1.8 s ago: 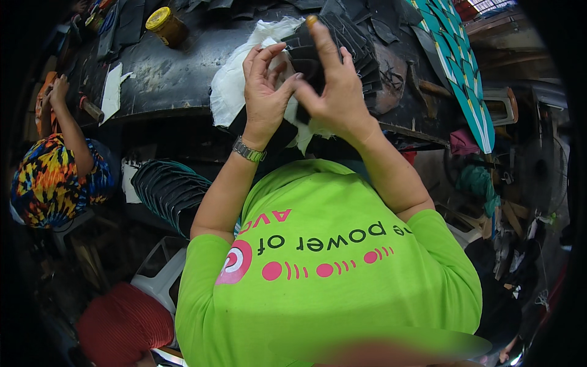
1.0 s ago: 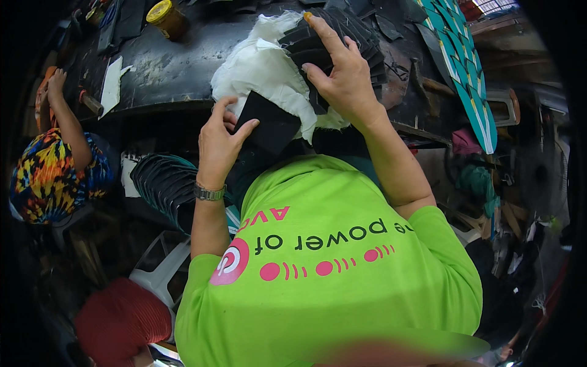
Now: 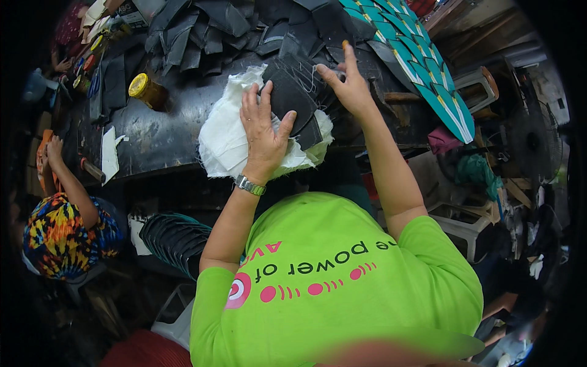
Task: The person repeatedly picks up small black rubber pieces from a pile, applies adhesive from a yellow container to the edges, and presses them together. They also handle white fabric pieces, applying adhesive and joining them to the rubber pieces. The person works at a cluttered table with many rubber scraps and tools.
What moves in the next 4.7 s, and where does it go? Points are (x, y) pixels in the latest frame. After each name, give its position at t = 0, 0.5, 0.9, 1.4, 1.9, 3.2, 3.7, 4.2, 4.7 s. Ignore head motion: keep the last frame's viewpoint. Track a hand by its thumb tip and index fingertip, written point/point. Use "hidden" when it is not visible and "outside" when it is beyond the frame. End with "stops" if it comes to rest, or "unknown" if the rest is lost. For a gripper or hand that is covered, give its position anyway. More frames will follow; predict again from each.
stack of black rubber pieces with white fabric: (275, 115) (268, 110) (266, 116) (263, 120) (252, 121) (246, 125) (261, 124) (272, 112) (382, 70)
thin black strip: hidden hidden hidden (362, 128) (419, 200) hidden hidden hidden hidden
left hand: (294, 114)/(269, 83) (301, 123)/(261, 86) (264, 116)/(245, 89) (260, 115)/(245, 89) (255, 114)/(240, 89) (256, 120)/(232, 94) (273, 120)/(241, 91) (295, 120)/(253, 83) (422, 89)/(414, 48)
right hand: (312, 71)/(343, 43) (293, 93)/(321, 53) (347, 82)/(353, 67) (385, 144)/(365, 106) (431, 207)/(433, 195) (360, 152)/(359, 141) (356, 119)/(362, 86) (309, 103)/(334, 62) (431, 75)/(461, 74)

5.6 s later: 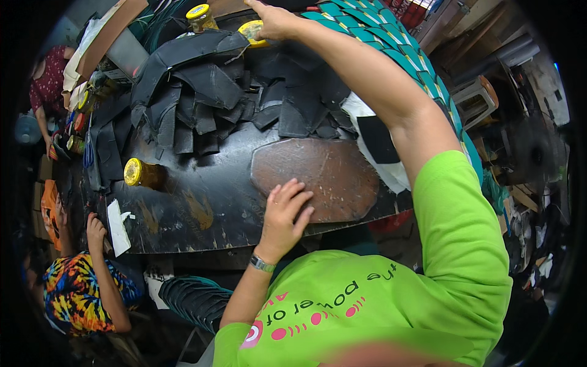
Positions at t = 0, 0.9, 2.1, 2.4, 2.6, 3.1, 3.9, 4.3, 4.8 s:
stack of black rubber pieces with white fabric: (376, 139) (376, 139) (376, 139) (390, 120) (384, 119) (407, 127) (233, 133) (236, 129) (231, 145)
yellow adhesive tub: (255, 37) hidden (432, 191) stops
yellow tub lid: (254, 31) hidden (445, 192) stops
left hand: (311, 209)/(310, 193) (310, 208)/(312, 195) (413, 157)/(407, 129) (427, 149)/(421, 114) (425, 143)/(413, 109) (427, 126)/(405, 76) (290, 150)/(266, 113) (302, 134)/(273, 95) (278, 163)/(219, 126)
right hand: (250, 33)/outside outside (446, 181)/(477, 158) (457, 122)/(461, 117) (446, 117)/(450, 111) (472, 91)/(473, 71) (282, 112)/(314, 71) (279, 109)/(313, 68) (246, 129)/(294, 71)

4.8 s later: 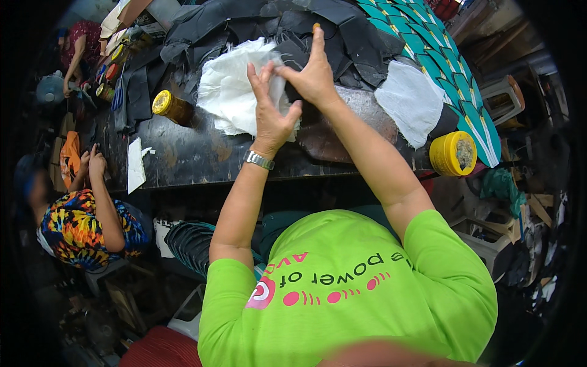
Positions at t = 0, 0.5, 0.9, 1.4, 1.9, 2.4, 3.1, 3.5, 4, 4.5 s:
brown stone slab: (341, 130) (341, 130) (341, 130) (341, 130) (342, 130) (336, 139) (344, 133) (346, 132) (338, 96) (338, 96)
small brown jar with yellow lid: (172, 107) (172, 107) (172, 107) (172, 107) (172, 107) (172, 107) (172, 107) (169, 89) (173, 84) (173, 84)
flat white fabric pieces with black rubber tab: (413, 104) (413, 104) (413, 104) (413, 104) (413, 104) (413, 104) (413, 104) (413, 104) (414, 102) (384, 90)
left hand: (300, 102)/(249, 62) (288, 103)/(278, 82) (274, 119)/(275, 107) (351, 120)/(352, 100) (321, 130)/(315, 109) (303, 116)/(304, 111) (190, 114)/(156, 117) (181, 98)/(165, 97) (254, 132)/(240, 116) (311, 165)/(312, 158)
right hand: (273, 71)/(321, 25) (315, 54)/(344, 20) (361, 138)/(372, 93) (387, 152)/(398, 111) (336, 102)/(341, 73) (350, 121)/(355, 92) (340, 178)/(342, 144) (341, 181)/(343, 146) (378, 127)/(384, 90) (383, 122)/(385, 91)

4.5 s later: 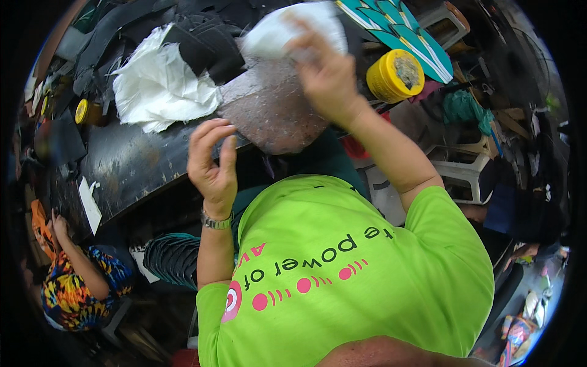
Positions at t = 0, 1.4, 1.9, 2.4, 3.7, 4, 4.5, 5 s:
yellow adhesive tub: (393, 77) (367, 68) (365, 71) (371, 80) (374, 74) (372, 71) (380, 75) (359, 51)
yellow tub lid: (405, 72) (375, 64) (375, 67) (381, 75) (403, 47) stops
flat white fabric pieces with black rubber tab: (293, 33) (279, 106) stops
hammer with wooden handle: hidden (336, 52) (336, 52) (336, 52) (336, 52) (340, 52) (336, 20) (357, 7)
left hand: (232, 137)/(230, 129) (376, 94)/(364, 55) (375, 97)/(363, 55) (384, 103)/(367, 59) (312, 84)/(313, 60) (329, 63)/(338, 48) (291, 37)/(297, 30) (329, 11)/(335, 0)
right hand: (299, 65)/(288, 30) (357, 69)/(368, 42) (357, 76)/(367, 42) (372, 73)/(369, 41) (367, 96)/(388, 36) (362, 83)/(390, 33) (370, 89)/(402, 44) (344, 63)/(384, 21)

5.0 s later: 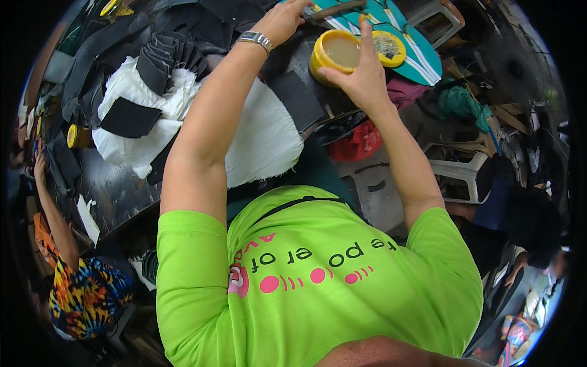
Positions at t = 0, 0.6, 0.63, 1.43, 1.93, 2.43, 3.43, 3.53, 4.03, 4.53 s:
yellow adhesive tub: (337, 58) (308, 47) stops
flat white fabric pieces with black rubber tab: (261, 130) (247, 129) (247, 131) (231, 126) stops
left hand: (305, 16)/(311, 4) (276, 151)/(261, 106) (276, 150)/(259, 106) (254, 144)/(239, 82) (253, 147)/(237, 80) (249, 152)/(237, 80) (247, 156)/(245, 85) stops
right hand: (321, 72)/(363, 22) (332, 27)/(326, 25) (330, 27)/(327, 25) (298, 81)/(288, 76) (261, 116)/(247, 92) (275, 160)/(256, 147) (277, 109)/(267, 95) (270, 114)/(261, 90) (283, 147)/(264, 130) (286, 104)/(273, 87)

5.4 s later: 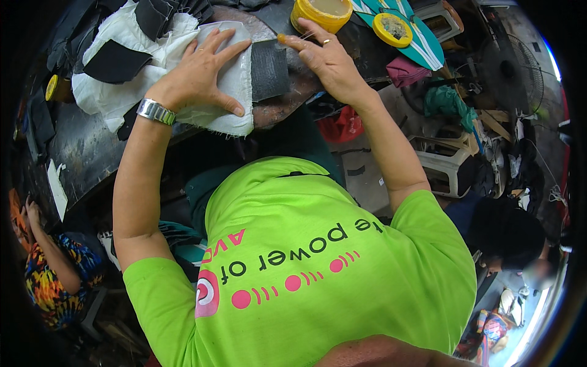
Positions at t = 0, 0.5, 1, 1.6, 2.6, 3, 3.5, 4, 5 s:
flat white fabric pieces with black rubber tab: (228, 78) (228, 78) (228, 78) (233, 80) (231, 80) (229, 78) (229, 70) (229, 63) (235, 67)
right hand: (302, 57)/(282, 42) (287, 91)/(271, 71) (291, 125)/(273, 114) (340, 1)/outside (254, 59)/(245, 35) (285, 43)/(267, 47) outside/(352, 1) (256, 58)/(246, 44) (321, 75)/(316, 44)

